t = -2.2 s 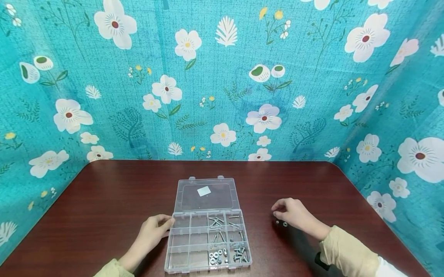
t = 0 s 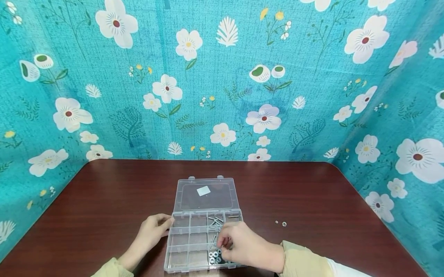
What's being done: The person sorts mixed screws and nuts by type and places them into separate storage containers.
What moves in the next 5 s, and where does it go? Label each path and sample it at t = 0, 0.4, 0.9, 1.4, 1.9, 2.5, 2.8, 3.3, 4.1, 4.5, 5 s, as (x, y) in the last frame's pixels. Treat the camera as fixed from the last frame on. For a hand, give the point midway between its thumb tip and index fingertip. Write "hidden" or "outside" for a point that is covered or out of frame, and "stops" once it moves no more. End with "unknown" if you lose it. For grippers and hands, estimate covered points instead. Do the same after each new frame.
right hand: (226, 250) (230, 256) (249, 239) (267, 226) (278, 223) (276, 229) (262, 236) (233, 248) (225, 251) (239, 249) (256, 235)

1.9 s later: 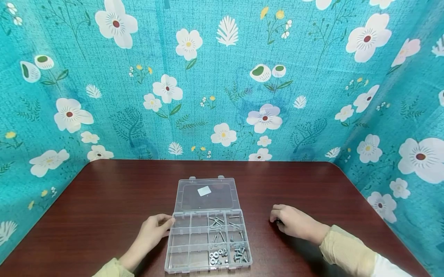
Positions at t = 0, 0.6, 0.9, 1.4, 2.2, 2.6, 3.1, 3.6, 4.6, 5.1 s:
silver hex nut: (286, 225) (286, 225) (286, 225) (286, 225) (286, 225) (286, 225) hidden hidden (285, 225) (260, 226)
right hand: (279, 223) (277, 230) (263, 236) (234, 249) (226, 251) (240, 250) (257, 236) (276, 221) (288, 227) (264, 229)

